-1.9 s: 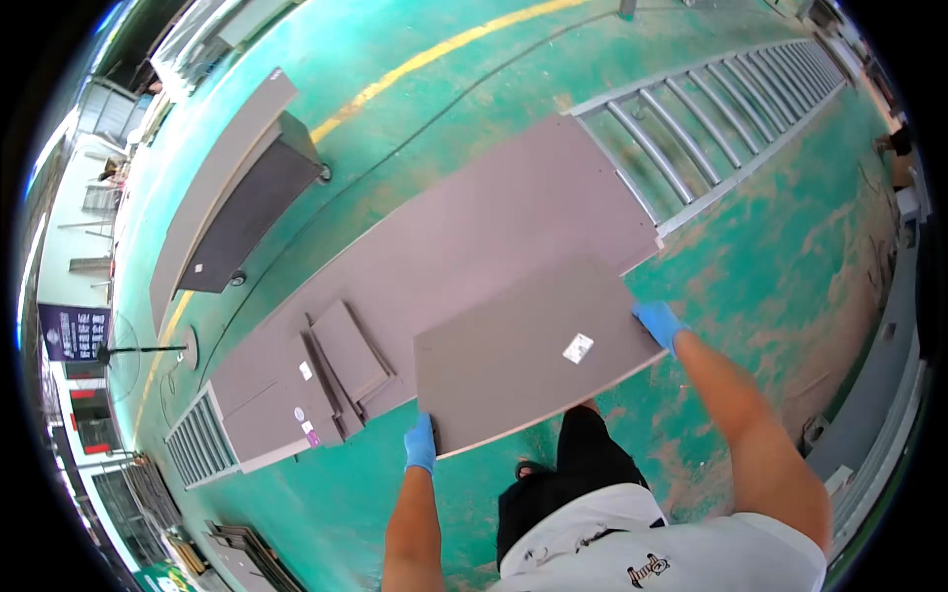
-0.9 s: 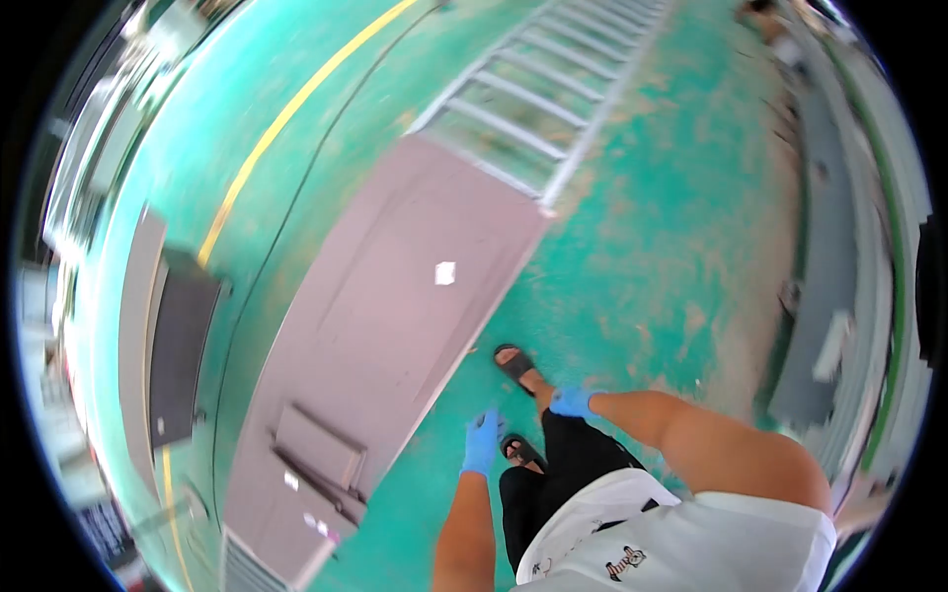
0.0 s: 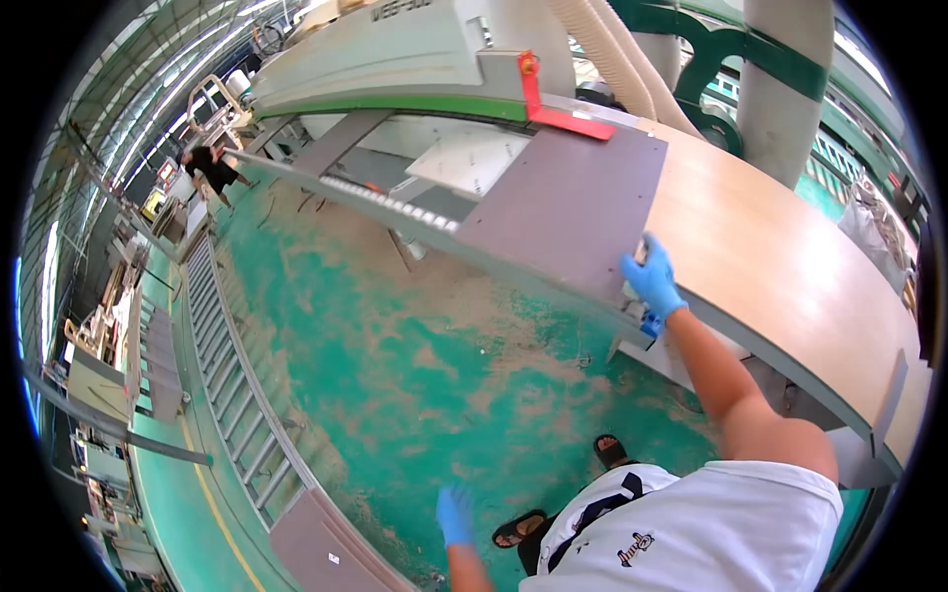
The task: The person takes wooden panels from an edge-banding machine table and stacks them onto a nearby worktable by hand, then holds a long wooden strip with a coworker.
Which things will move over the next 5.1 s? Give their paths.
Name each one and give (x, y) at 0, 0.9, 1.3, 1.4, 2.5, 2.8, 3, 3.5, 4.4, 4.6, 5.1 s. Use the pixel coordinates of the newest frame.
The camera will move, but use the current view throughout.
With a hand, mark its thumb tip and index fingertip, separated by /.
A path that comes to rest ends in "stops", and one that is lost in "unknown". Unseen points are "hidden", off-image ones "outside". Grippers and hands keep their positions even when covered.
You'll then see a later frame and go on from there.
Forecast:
grey-brown wooden panel with drilled holes: (570, 204) (588, 233) (582, 291) (580, 296) (325, 590) outside (322, 588) (334, 563) stops
grey-brown wooden panel with drilled holes: (341, 141) (341, 141) (341, 141) (341, 141) (341, 141) (341, 141) (341, 141) (341, 141) (341, 141) (574, 203) (559, 255)
left hand: (446, 489)/(453, 482) (571, 339)/(567, 345) (555, 411)/(551, 396) (534, 421)/(538, 407) outside outside outside outside (429, 482)/(440, 476) (498, 375)/(512, 372) (506, 321)/(518, 318)
right hand: (626, 256)/(643, 237) (691, 292)/(676, 295) (671, 272)/(655, 275) (663, 285)/(646, 282) (328, 567)/(330, 563) (326, 570)/(330, 567) (330, 570)/(333, 568) (394, 553)/(399, 552) (641, 265)/(644, 261) (626, 244)/(615, 248) (587, 343)/(577, 336)

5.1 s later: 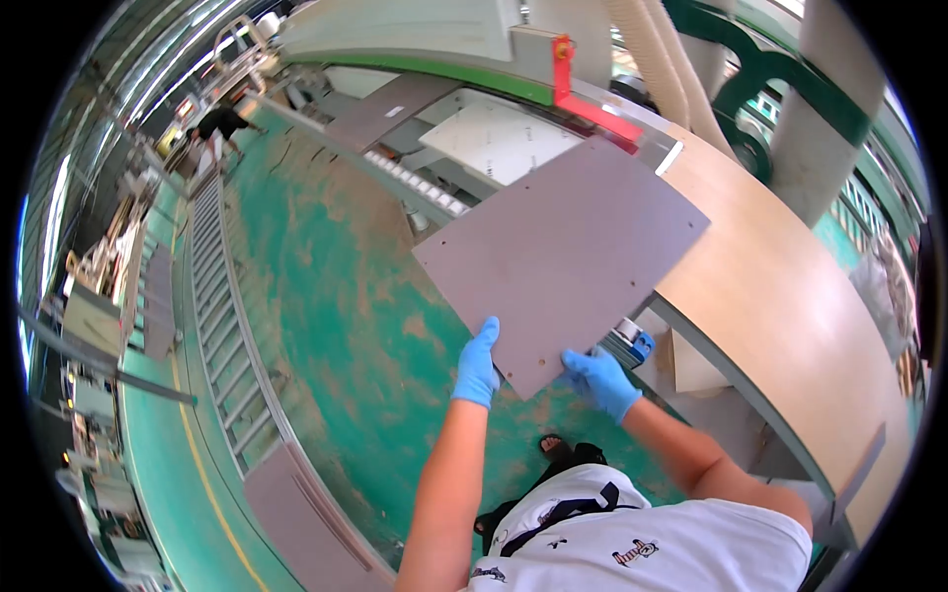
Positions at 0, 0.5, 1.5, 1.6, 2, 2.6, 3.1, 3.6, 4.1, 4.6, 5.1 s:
grey-brown wooden panel with drilled holes: (560, 255) (474, 396) (302, 530) (303, 533) (313, 536) (311, 525) stops
grooved grey-brown panel with white label: (388, 111) (388, 111) (388, 111) (388, 111) (388, 111) (388, 111) (388, 111) (580, 207) (564, 281) (424, 447) (303, 538)
left hand: (492, 319)/(505, 316) (414, 482)/(428, 475) (343, 590)/(347, 588) (340, 587)/(344, 585) (343, 589)/(348, 587) (379, 557)/(389, 555) (403, 549)/(411, 548) (464, 394)/(484, 389) (507, 348)/(510, 343) (388, 498)/(403, 490) outside/(351, 587)
right hand: (568, 357)/(561, 347) (546, 411)/(538, 394) (279, 517)/(283, 518) (278, 516)/(282, 517) (294, 515)/(300, 519) (404, 466)/(409, 466) (594, 339)/(591, 335) (613, 272)/(602, 271) (577, 386)/(569, 374) (537, 441)/(528, 424) (295, 497)/(297, 491)

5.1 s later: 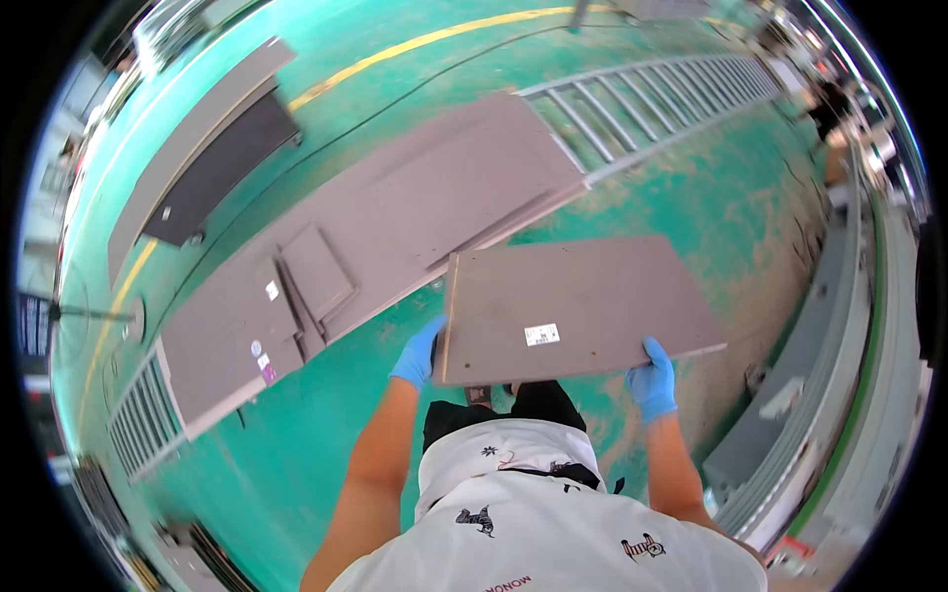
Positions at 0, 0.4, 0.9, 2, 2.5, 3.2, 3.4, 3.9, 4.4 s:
grooved grey-brown panel with white label: (570, 308) (454, 203) (465, 194) (455, 172) stops
left hand: (442, 318)/(455, 322) (375, 405)/(385, 404) (426, 352)/(440, 360) (383, 333)/(380, 342) (524, 421)/(517, 417) (616, 526)/(607, 518) outside outside outside
right hand: (650, 341)/(644, 329) (532, 192)/(518, 197) (523, 190)/(519, 190) (594, 505)/(590, 500) outside outside outside outside outside

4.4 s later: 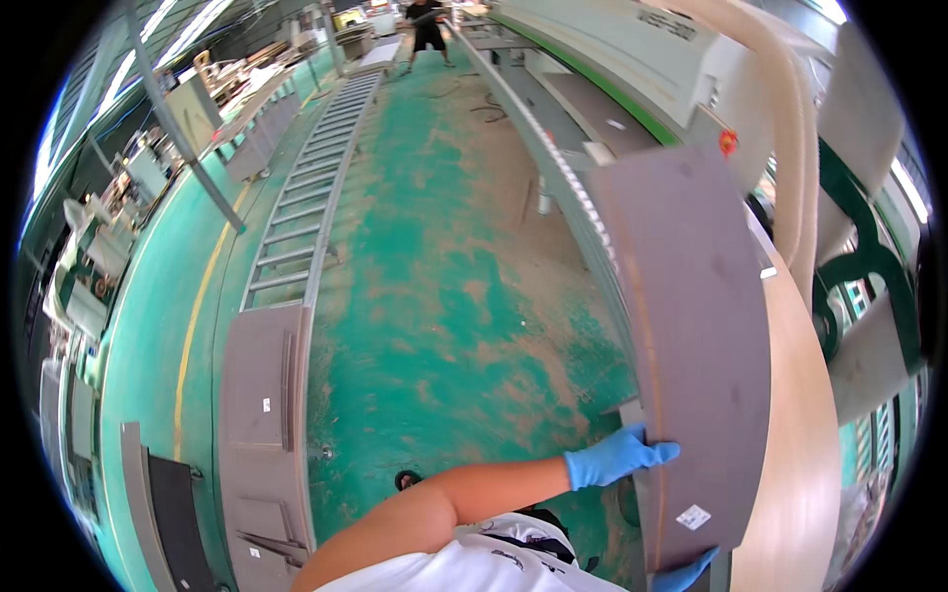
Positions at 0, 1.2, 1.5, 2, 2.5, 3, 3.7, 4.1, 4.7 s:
narrow grey-brown panel with white label: (704, 355) (238, 385) (267, 376) (283, 386) stops
long grey-brown panel with white label: (595, 115) (595, 115) (595, 115) (595, 115) (595, 115) (595, 115) (797, 332) (773, 398) (605, 289)
left hand: (676, 446)/(680, 440) (243, 431)/(256, 429) (265, 450)/(282, 452) (251, 416)/(264, 423) (297, 443)/(308, 452) (377, 426)/(384, 434) (698, 404)/(697, 413) (706, 403)/(707, 408) (573, 336)/(588, 331)
right hand: (712, 544)/(711, 531) (211, 330)/(216, 333) (236, 309)/(240, 312) (280, 352)/(284, 353) (402, 365)/(409, 371) (659, 377)/(677, 363) (754, 497)/(771, 494) outside (760, 523)/(752, 513)

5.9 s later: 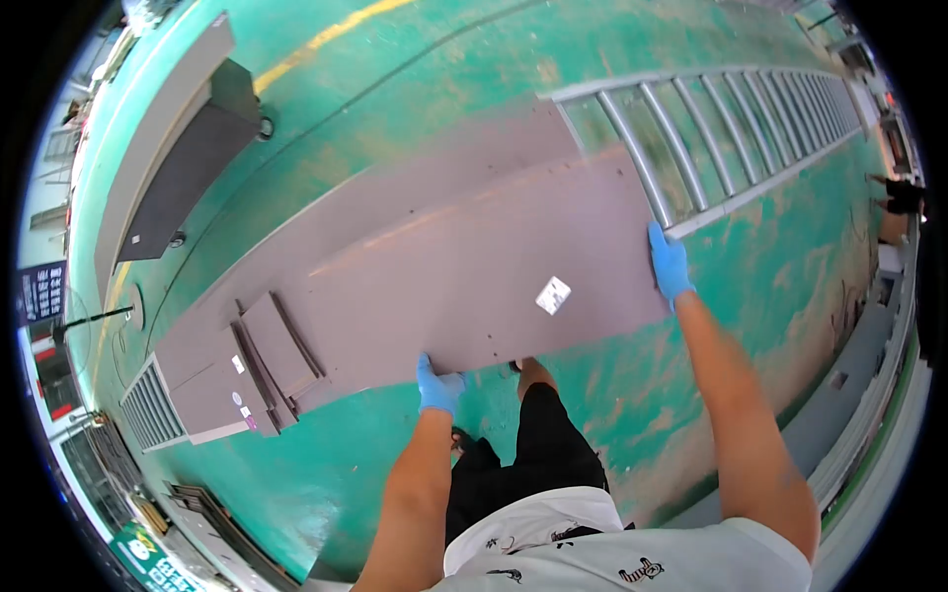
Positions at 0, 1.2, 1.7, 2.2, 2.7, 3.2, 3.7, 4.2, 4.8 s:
long grey-brown panel with white label: (496, 274) (471, 256) stops
grooved grey-brown panel with white label: (816, 498) (816, 498) outside outside outside outside outside (448, 471) (432, 299)
left hand: (423, 355)/(438, 345) (400, 432)/(394, 441) (513, 502)/(506, 489) outside outside outside outside/(448, 571) (305, 465)/(319, 454) (331, 364)/(344, 368)
right hand: (653, 226)/(651, 246) (540, 588)/(531, 590) outside outside outside outside outside (549, 574)/(549, 546) (532, 337)/(526, 326)

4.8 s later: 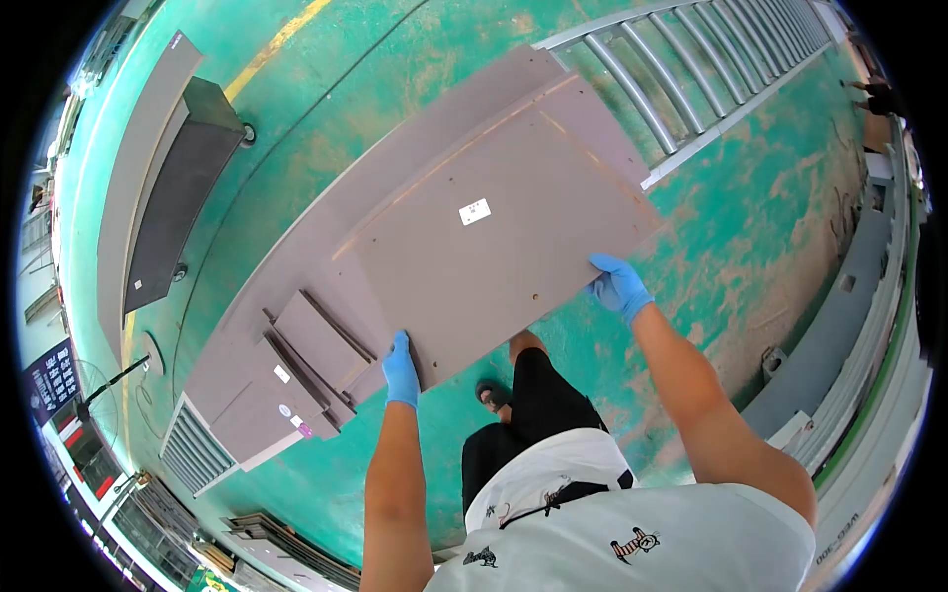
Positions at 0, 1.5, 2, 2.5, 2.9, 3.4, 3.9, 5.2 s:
grooved grey-brown panel with white label: (489, 244) (482, 212) (482, 212) (482, 212) (482, 212) (482, 212) (482, 212) hidden
grooved grey-brown panel with white label: (834, 440) (834, 440) (834, 440) (706, 565) (681, 545) (661, 541) (658, 510) (488, 226)
left hand: (402, 331)/(413, 333) (442, 431)/(440, 440) (516, 422)/(516, 420) (695, 560)/(687, 553) (688, 564)/(686, 558) (676, 547)/(672, 538) (606, 518)/(603, 502) (424, 461)/(435, 455)
right hand: (596, 257)/(586, 250) (613, 473)/(608, 473) (683, 576)/(688, 580) (673, 588)/(667, 583) (653, 591)/(651, 581) outside/(640, 582) (640, 581)/(641, 569) (537, 300)/(536, 305)

